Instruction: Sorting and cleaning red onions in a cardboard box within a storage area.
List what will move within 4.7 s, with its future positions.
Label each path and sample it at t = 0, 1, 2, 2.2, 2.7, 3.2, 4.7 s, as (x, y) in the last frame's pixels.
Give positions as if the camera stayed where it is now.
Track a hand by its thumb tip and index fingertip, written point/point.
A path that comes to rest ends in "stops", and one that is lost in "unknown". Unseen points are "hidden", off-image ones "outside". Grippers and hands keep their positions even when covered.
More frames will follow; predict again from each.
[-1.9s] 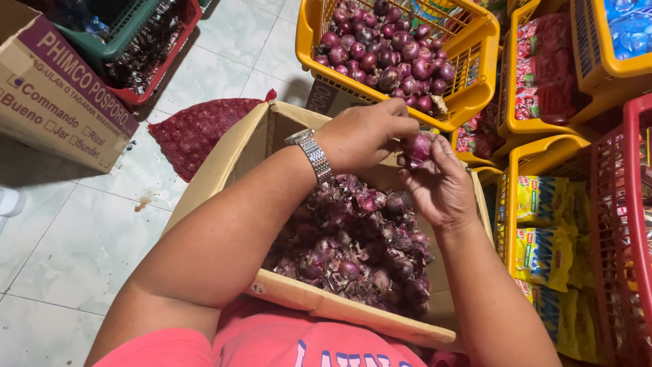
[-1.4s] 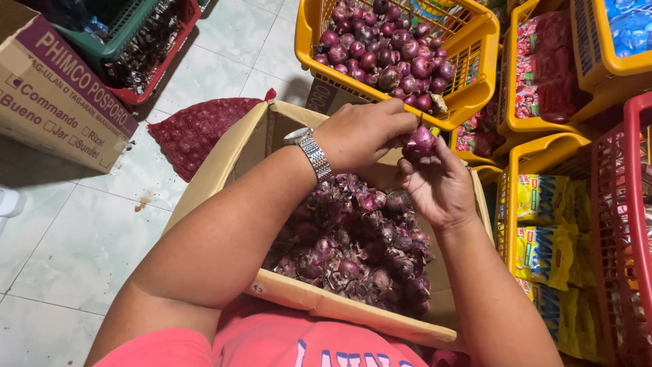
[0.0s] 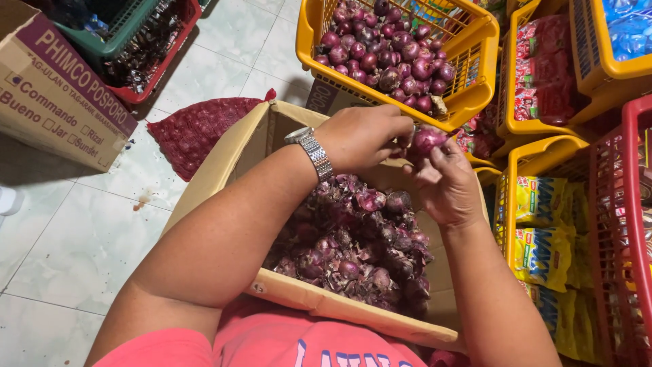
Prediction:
small red onion: (428, 142) (411, 152) (409, 155) (407, 155) (428, 155) (425, 151) (426, 150)
left hand: (391, 152)/(402, 139) (402, 143)/(397, 133) (401, 145)/(399, 135) (400, 143)/(401, 133) (396, 137)/(398, 123) (391, 147)/(394, 141) (388, 146)/(391, 136)
right hand: (431, 153)/(429, 128) (398, 166)/(429, 141) (398, 171)/(422, 141) (399, 169)/(422, 140) (438, 168)/(441, 138) (432, 161)/(435, 132) (441, 156)/(434, 133)

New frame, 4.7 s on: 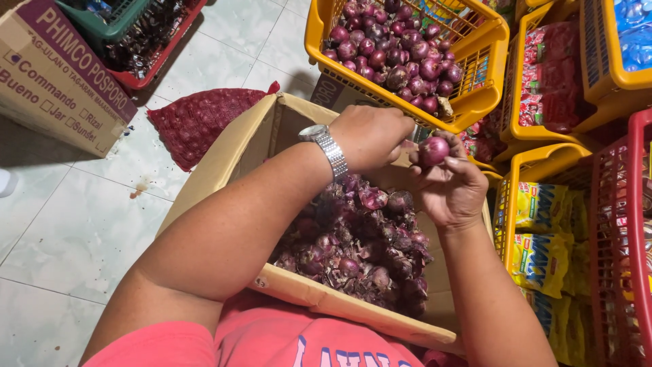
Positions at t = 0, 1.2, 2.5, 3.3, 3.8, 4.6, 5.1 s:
small red onion: (434, 151) (446, 144) hidden hidden hidden hidden hidden
left hand: (396, 145)/(399, 135) (402, 160)/(413, 147) (408, 164)/(430, 136) (383, 196)/(397, 190) (396, 158)/(407, 149) (386, 140)/(397, 130) (383, 146)/(394, 137)
right hand: (449, 159)/(443, 135) (467, 139)/(444, 136) (416, 150)/(410, 141) (450, 34)/(446, 29) (393, 154)/(387, 150) (388, 209)/(386, 190) (419, 147)/(411, 152)

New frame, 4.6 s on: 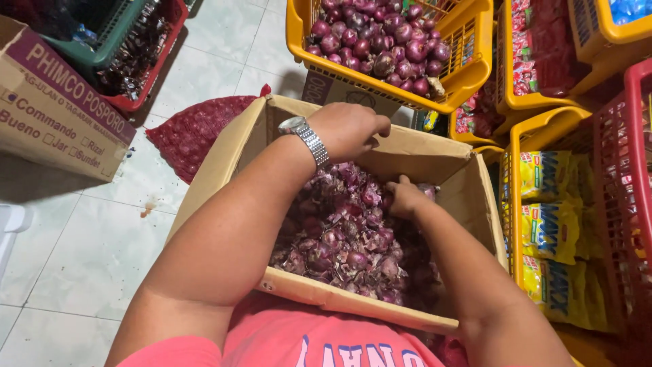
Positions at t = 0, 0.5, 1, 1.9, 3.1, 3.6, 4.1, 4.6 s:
small red onion: hidden (404, 163) (395, 163) (395, 163) (404, 144) (408, 148) (409, 141) (404, 143)
left hand: (372, 146)/(382, 134) (370, 152)/(380, 141) (384, 158)/(390, 139) (393, 147)/(394, 137) (396, 169)/(401, 135) (415, 170)/(415, 140) (405, 160)/(423, 133) (407, 156)/(413, 146)
right hand: (392, 208)/(388, 188) (409, 146)/(402, 153) (405, 151)/(391, 138) (374, 181)/(387, 141) (405, 147)/(407, 130) (428, 137)/(416, 135) (436, 145)/(433, 133) (418, 162)/(421, 152)

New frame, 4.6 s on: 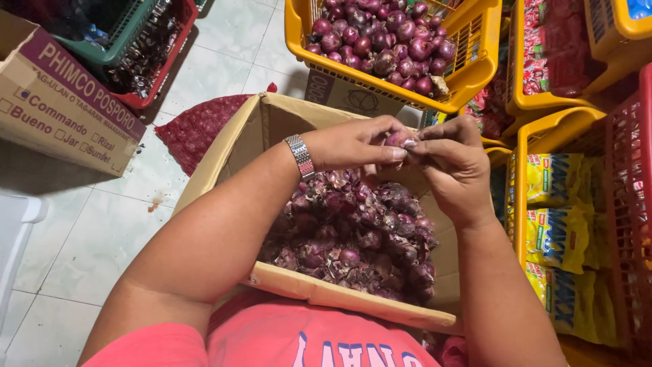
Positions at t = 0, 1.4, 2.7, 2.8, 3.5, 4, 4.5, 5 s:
left hand: (401, 155)/(410, 145) (394, 160)/(419, 115) (406, 154)/(414, 116) (409, 152)/(408, 121) (389, 162)/(392, 150) (376, 181)/(381, 168) (366, 163)/(370, 152) (366, 152)/(368, 143)
right hand: (413, 162)/(415, 152) (405, 147)/(396, 136) (402, 154)/(422, 124) (401, 160)/(414, 123) (362, 203)/(362, 207) (410, 95)/(412, 91) (324, 229)/(305, 203) (398, 187)/(394, 175)

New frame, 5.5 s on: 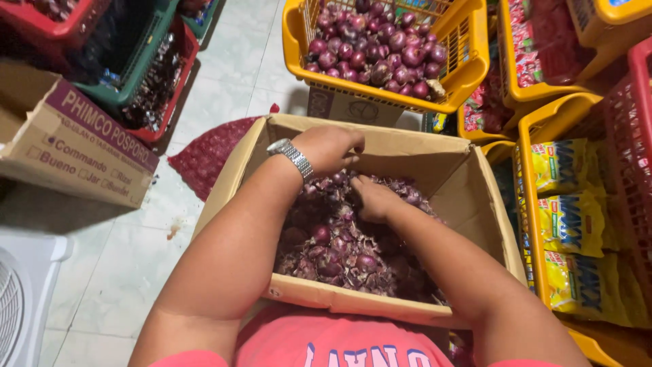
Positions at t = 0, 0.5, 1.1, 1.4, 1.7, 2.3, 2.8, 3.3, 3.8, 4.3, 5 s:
dark purple onion: hidden (392, 172) (373, 143) (370, 133) (371, 131) (381, 152) (393, 148) (388, 139) (388, 145) (398, 138) (393, 139)
left hand: (355, 160)/(357, 150) (370, 166)/(380, 147) (377, 158)/(380, 129) (370, 131)/(373, 131) (369, 127)/(376, 129) (376, 136)/(381, 142) (387, 145)/(400, 133) (378, 127)/(389, 127) (384, 138)/(391, 134) (392, 152)/(399, 116) (393, 156)/(397, 122)
right hand: (364, 214)/(352, 181) (410, 144)/(380, 158) (400, 142)/(387, 143) (386, 157)/(385, 163) (382, 159)/(389, 165) (376, 163)/(385, 127) (409, 136)/(403, 142) (384, 154)/(400, 130) (421, 132)/(417, 155) (416, 140)/(413, 135) (413, 134)/(414, 139)

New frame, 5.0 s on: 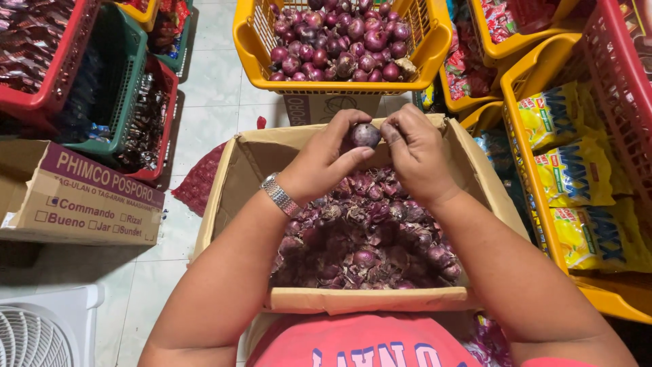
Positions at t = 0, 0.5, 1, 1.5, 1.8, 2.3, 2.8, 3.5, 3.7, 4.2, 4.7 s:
dark purple onion: (365, 136) (345, 119) (357, 129) (359, 131) (366, 139) (391, 139) (380, 156) (371, 137) (365, 90) outside hidden
left hand: (368, 153)/(365, 118) (344, 124)/(348, 105) (354, 132)/(360, 113) (362, 148)/(360, 110) (365, 161)/(366, 116) (370, 156)/(369, 115) (376, 175)/(385, 139) (365, 136)/(361, 126) (373, 152)/(367, 135) (370, 191)/(373, 173) (366, 184)/(371, 168)
right hand: (385, 126)/(387, 131) (390, 126)/(393, 134) (378, 136)/(385, 141) (377, 158)/(373, 153) (377, 132)/(359, 131) (404, 110)/(379, 144) (377, 144)/(368, 143) (366, 153)/(366, 120) (377, 152)/(373, 151) outside (392, 197)/(373, 180)

